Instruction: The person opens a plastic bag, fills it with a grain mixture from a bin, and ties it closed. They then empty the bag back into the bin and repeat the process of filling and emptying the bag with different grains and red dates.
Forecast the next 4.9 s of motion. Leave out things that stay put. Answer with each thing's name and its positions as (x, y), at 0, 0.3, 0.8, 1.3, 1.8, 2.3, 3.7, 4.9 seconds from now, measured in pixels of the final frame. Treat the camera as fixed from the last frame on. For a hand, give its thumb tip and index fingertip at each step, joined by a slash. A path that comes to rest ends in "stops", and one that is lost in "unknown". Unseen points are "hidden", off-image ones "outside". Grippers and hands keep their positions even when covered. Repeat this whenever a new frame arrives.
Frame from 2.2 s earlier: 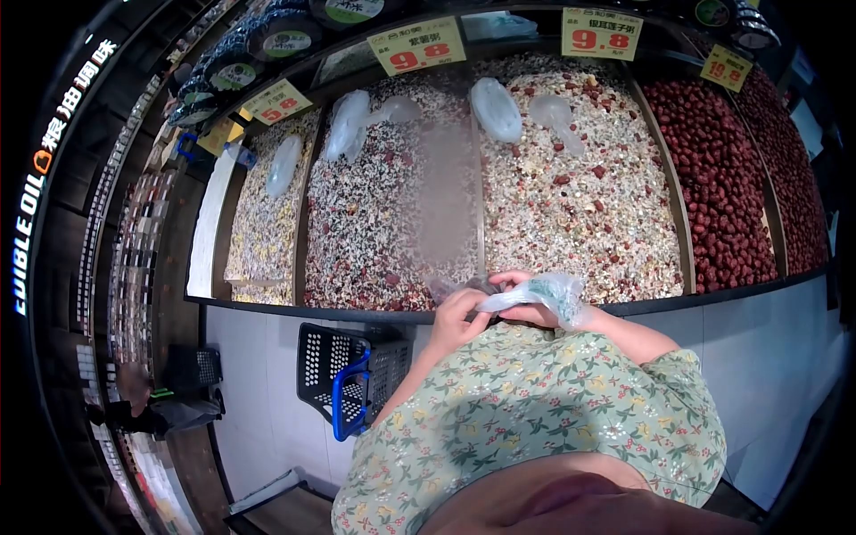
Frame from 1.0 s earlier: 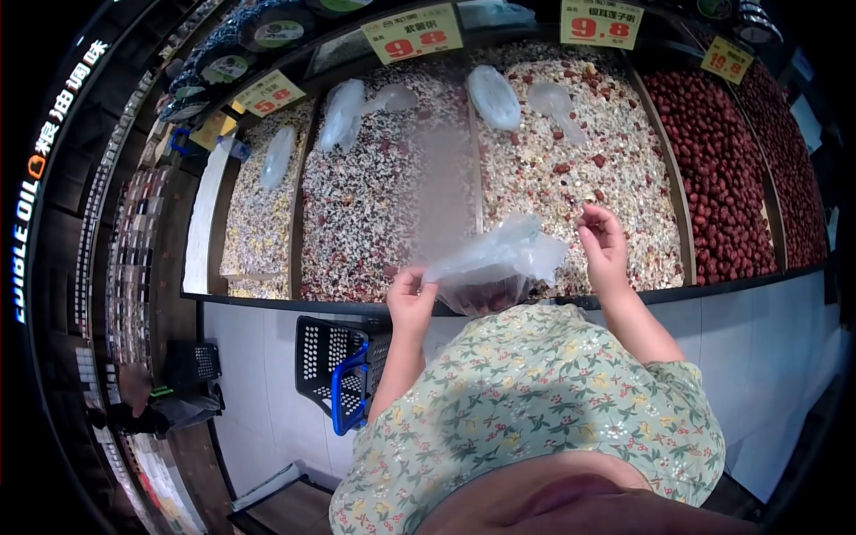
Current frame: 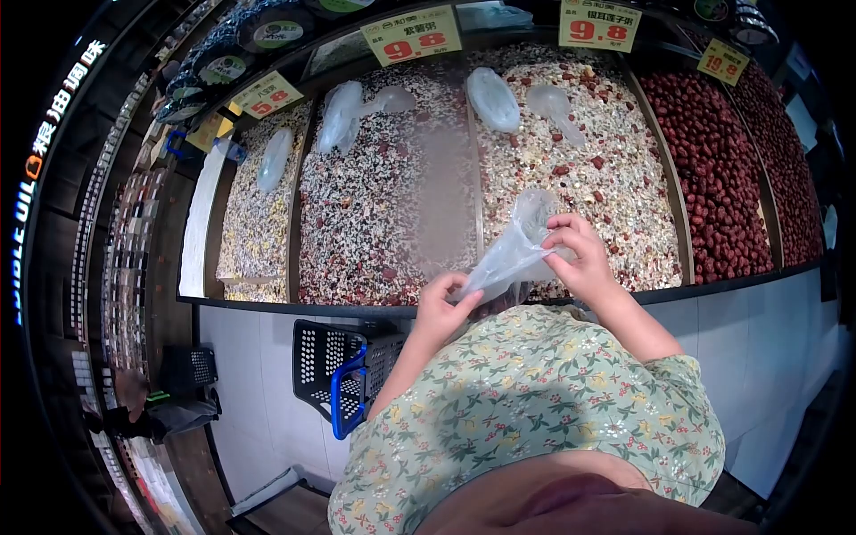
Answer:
clear plastic bag: (512, 254) (507, 262) (521, 272) (529, 276) (527, 274) (527, 268) (555, 273) (606, 237)
left hand: (476, 294)/(470, 287) (456, 281)/(451, 279) (474, 289)/(474, 283) (492, 306)/(496, 292) (494, 301)/(497, 283) (496, 296)/(496, 281) (453, 288)/(453, 284) (562, 272)/(559, 258)
right hand: (548, 255)/(549, 243) (554, 276)/(552, 269) (515, 320)/(503, 286) (499, 326)/(497, 311) (508, 302)/(504, 299) (500, 305)/(494, 293) (535, 290)/(524, 263) (598, 231)/(584, 208)

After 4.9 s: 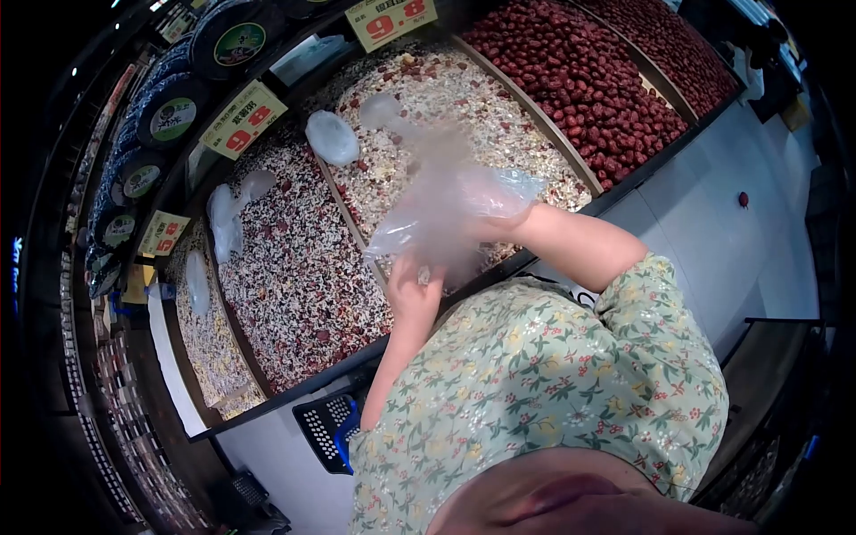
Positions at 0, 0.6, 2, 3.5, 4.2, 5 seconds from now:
clear plastic bag: (452, 214) (545, 61) outside outside (567, 151) (453, 321)
left hand: (437, 265)/(426, 255) (494, 107)/(488, 109) outside outside (571, 199)/(525, 161) (425, 316)/(425, 290)
right hand: (427, 219)/(407, 205) (550, 38)/(529, 28) outside outside (572, 206)/(529, 191) (475, 307)/(429, 277)

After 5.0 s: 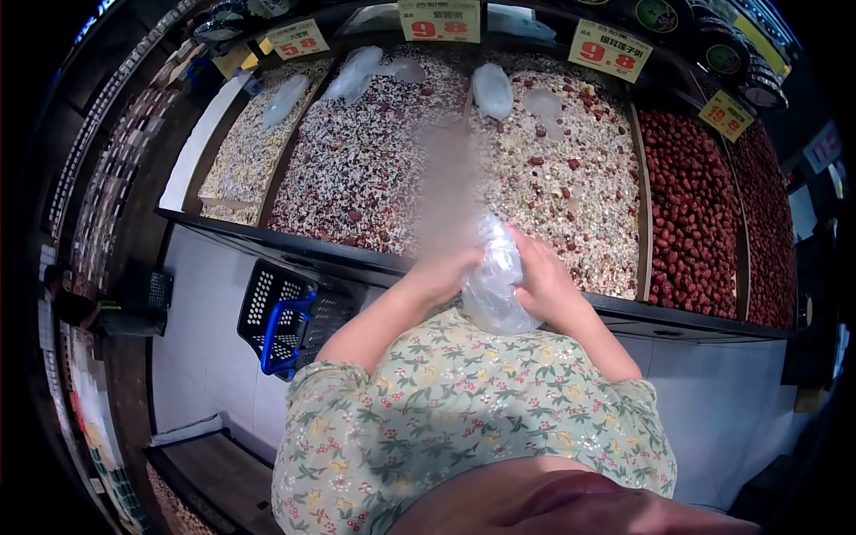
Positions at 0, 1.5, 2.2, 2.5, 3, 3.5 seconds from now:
clear plastic bag: (495, 278) (401, 235) (484, 221) (566, 216) (683, 133) (725, 159)
left hand: (482, 254)/(498, 237) (356, 235)/(357, 214) (417, 229)/(432, 219) (508, 240)/(511, 218) (488, 206)/(490, 198) (380, 249)/(380, 243)
right hand: (516, 284)/(509, 231) (427, 221)/(428, 212) (548, 196)/(537, 196) (623, 196)/(611, 193) (722, 176)/(714, 168) (732, 180)/(725, 177)

